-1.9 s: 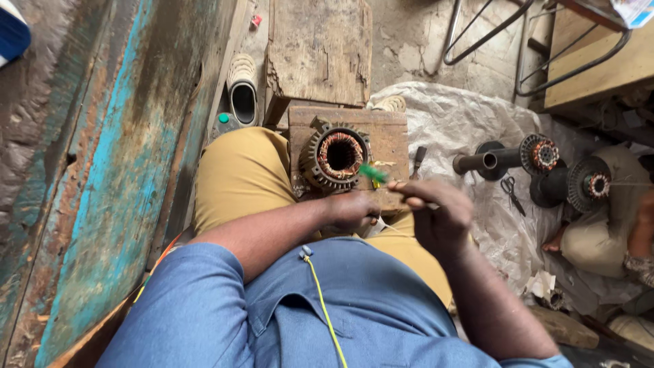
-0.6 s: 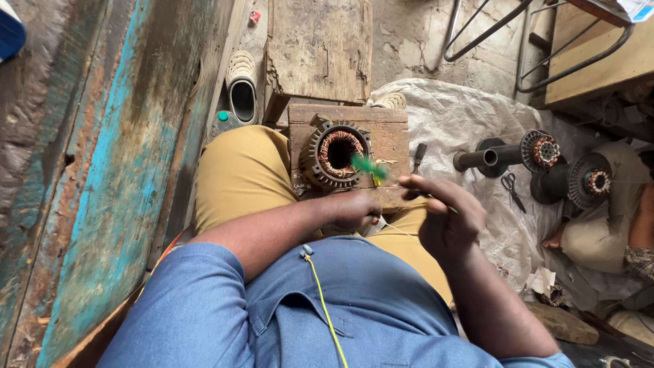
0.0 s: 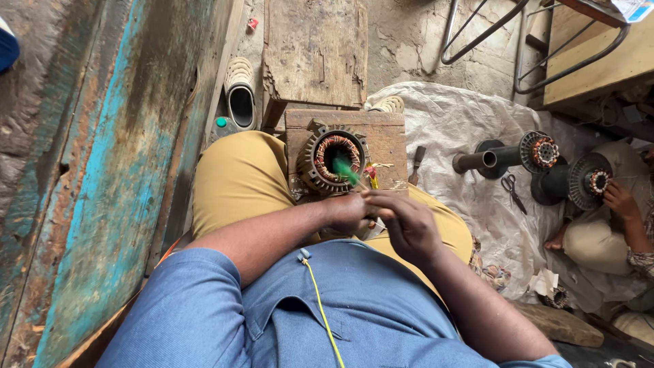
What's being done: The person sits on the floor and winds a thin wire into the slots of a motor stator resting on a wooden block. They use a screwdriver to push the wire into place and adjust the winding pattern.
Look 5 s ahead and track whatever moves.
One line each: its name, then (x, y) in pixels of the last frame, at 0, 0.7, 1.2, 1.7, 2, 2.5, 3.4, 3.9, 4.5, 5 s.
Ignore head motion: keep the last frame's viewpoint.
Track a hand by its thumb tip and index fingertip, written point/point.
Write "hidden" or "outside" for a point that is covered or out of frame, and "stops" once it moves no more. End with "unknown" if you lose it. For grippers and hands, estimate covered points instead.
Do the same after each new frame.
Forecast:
green-handled screwdriver: (356, 182) (425, 194) (394, 185) stops
white binding string with wire needle: (391, 231) (383, 229) (378, 235) (386, 245) (387, 244) (383, 245) (417, 249) (474, 284) (435, 287) (460, 286)
left hand: (374, 223)/(388, 219) (368, 228)/(372, 226) (368, 235)/(370, 231) (372, 243)/(373, 239) (372, 242)/(374, 238) (372, 242)/(370, 236) (373, 236)/(370, 223) (374, 247)/(374, 226) (423, 295)/(440, 280) (390, 248)/(416, 236)
right hand: (390, 209)/(384, 197) (451, 207)/(438, 197) (392, 228)/(385, 210) (394, 232)/(382, 213) (389, 233)/(378, 217) (385, 232)/(378, 221) (460, 278)/(458, 273) (595, 332)/(598, 329) (456, 310)/(451, 297) (550, 335)/(549, 325)

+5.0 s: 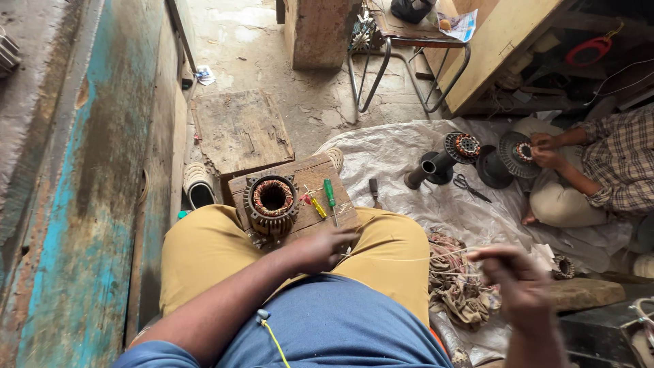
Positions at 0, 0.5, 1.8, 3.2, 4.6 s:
white binding string with wire needle: (404, 258) (379, 260) (410, 261) (367, 264) (357, 262)
left hand: (340, 254)/(357, 235) (371, 262)/(383, 257) (320, 255)/(318, 258) (338, 257)/(363, 229) (357, 269)/(371, 258)
right hand: (486, 262)/(478, 253) (400, 280)/(389, 266) (541, 285)/(523, 274) (442, 284)/(429, 274) (362, 273)/(365, 266)

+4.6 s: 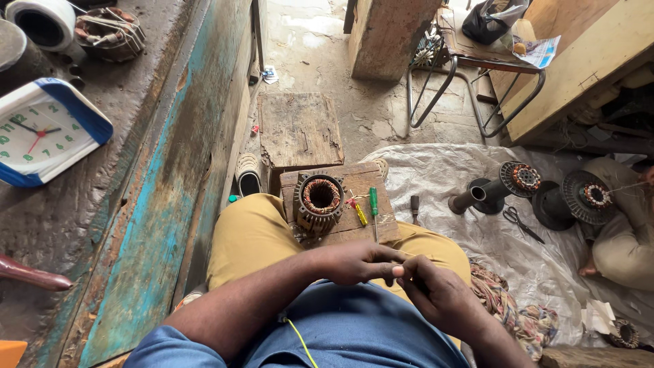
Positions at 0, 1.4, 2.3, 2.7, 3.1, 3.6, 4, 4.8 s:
white binding string with wire needle: (401, 268) (411, 258) (409, 257) (410, 258) (410, 260) (389, 260) stops
left hand: (403, 273)/(414, 266) (382, 260)/(377, 268) (383, 259)/(382, 267) (378, 262)/(378, 270) (372, 256)/(373, 268) (370, 232)/(363, 236) (381, 243)/(380, 233) (367, 193)/(366, 167)
right hand: (404, 279)/(407, 273) (471, 235)/(476, 232) (498, 231)/(502, 230) (504, 243)/(501, 240) (509, 240)/(500, 238) (423, 249)/(424, 238) (392, 233)/(395, 221) (408, 244)/(408, 235)

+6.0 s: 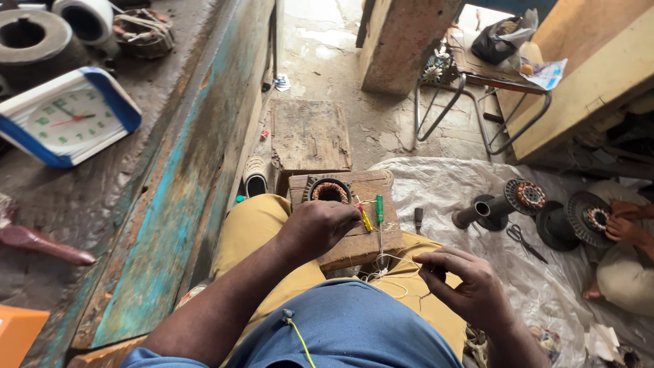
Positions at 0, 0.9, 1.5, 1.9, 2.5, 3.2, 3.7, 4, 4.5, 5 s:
finned motor stator with copper windings: (327, 196) (327, 196) (327, 196) (329, 207) (327, 211) (328, 210) (329, 209) (330, 204) (333, 208) (336, 214)
white binding string with wire needle: (392, 270) (380, 272) (387, 277) (393, 277) (386, 282) (380, 281) (380, 281) (382, 279) (385, 278) (388, 279)
left hand: (358, 224)/(355, 219) (367, 248)/(366, 242) (358, 242)/(357, 228) (320, 195)/(296, 181) (328, 215)/(299, 195) (325, 211)/(309, 186) (325, 188)/(321, 180) (313, 161)/(327, 171) (329, 167)/(337, 171) (335, 179)/(336, 180)
right hand: (424, 273)/(419, 258) (402, 260)/(401, 248) (411, 257)/(409, 248) (435, 262)/(432, 258) (413, 276)/(413, 272) (410, 277)/(410, 272) (411, 276)/(411, 271) (416, 274)/(418, 269) (420, 276)/(422, 272) (418, 281)/(421, 276)

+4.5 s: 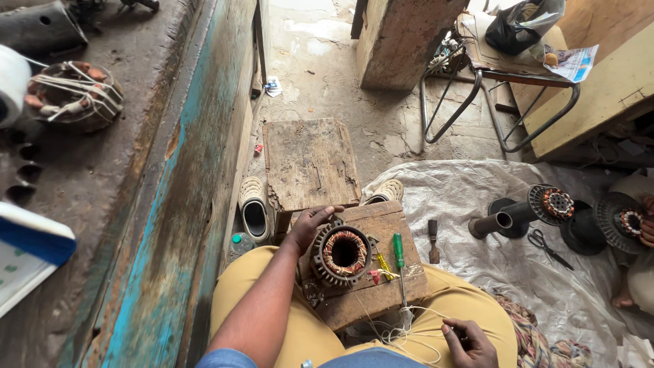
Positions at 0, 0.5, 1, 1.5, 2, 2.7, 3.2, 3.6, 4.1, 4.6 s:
finned motor stator with copper windings: (340, 255) (342, 256) (343, 255) (343, 254) (346, 253) (345, 253) (347, 262) (356, 280) (375, 292) (369, 295)
white binding string with wire needle: (405, 329) (408, 329) (403, 328) (404, 327) (408, 327) (402, 329) (407, 337) (414, 343) (418, 348) (419, 348)
left hand: (333, 209)/(342, 210) (340, 219)/(341, 215) (339, 217)/(340, 215) (342, 216)/(342, 210) (345, 217)/(341, 214) (341, 216)/(338, 212) (337, 225)/(333, 216) (350, 248)/(336, 227) (387, 279)/(357, 235) (372, 278)/(348, 235)
right hand: (446, 328)/(448, 322) (443, 332)/(446, 325) (441, 332)/(442, 326) (440, 330)/(441, 324) (442, 329)/(444, 322) (439, 330)/(441, 323) (440, 335)/(441, 328) (444, 340)/(444, 333) (448, 342)/(448, 334) (455, 342)/(455, 333)

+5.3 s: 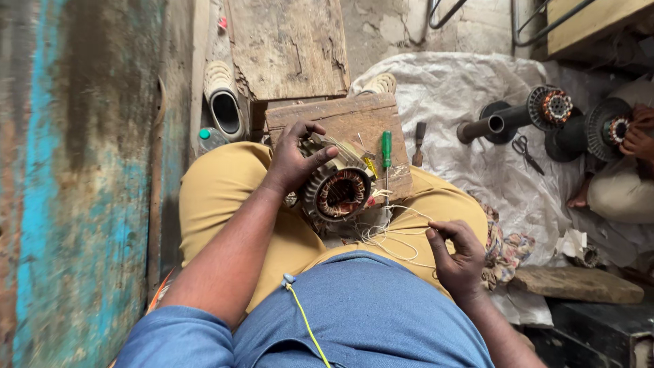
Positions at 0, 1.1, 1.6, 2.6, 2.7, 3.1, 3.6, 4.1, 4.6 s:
finned motor stator with copper windings: (334, 182) (334, 180) (331, 181) (326, 176) (325, 172) (328, 176) stops
white binding string with wire needle: (390, 231) (375, 201) (375, 203) (376, 210) (376, 210) (372, 213) (360, 213) (352, 213) (353, 214)
left hand: (337, 153)/(319, 133) (344, 158)/(326, 141) (337, 159)/(322, 141) (316, 132)/(309, 127) (313, 126)/(307, 124) (317, 128)/(308, 125) (326, 132)/(313, 129) (334, 141)/(318, 131) (336, 143)/(320, 132)
right hand: (429, 230)/(432, 223) (381, 215)/(379, 206) (379, 216)/(379, 208) (385, 219)/(385, 211) (385, 220)/(385, 212) (387, 220)/(386, 212) (370, 203)/(367, 194) (362, 200)/(359, 190) (360, 201)/(357, 192)

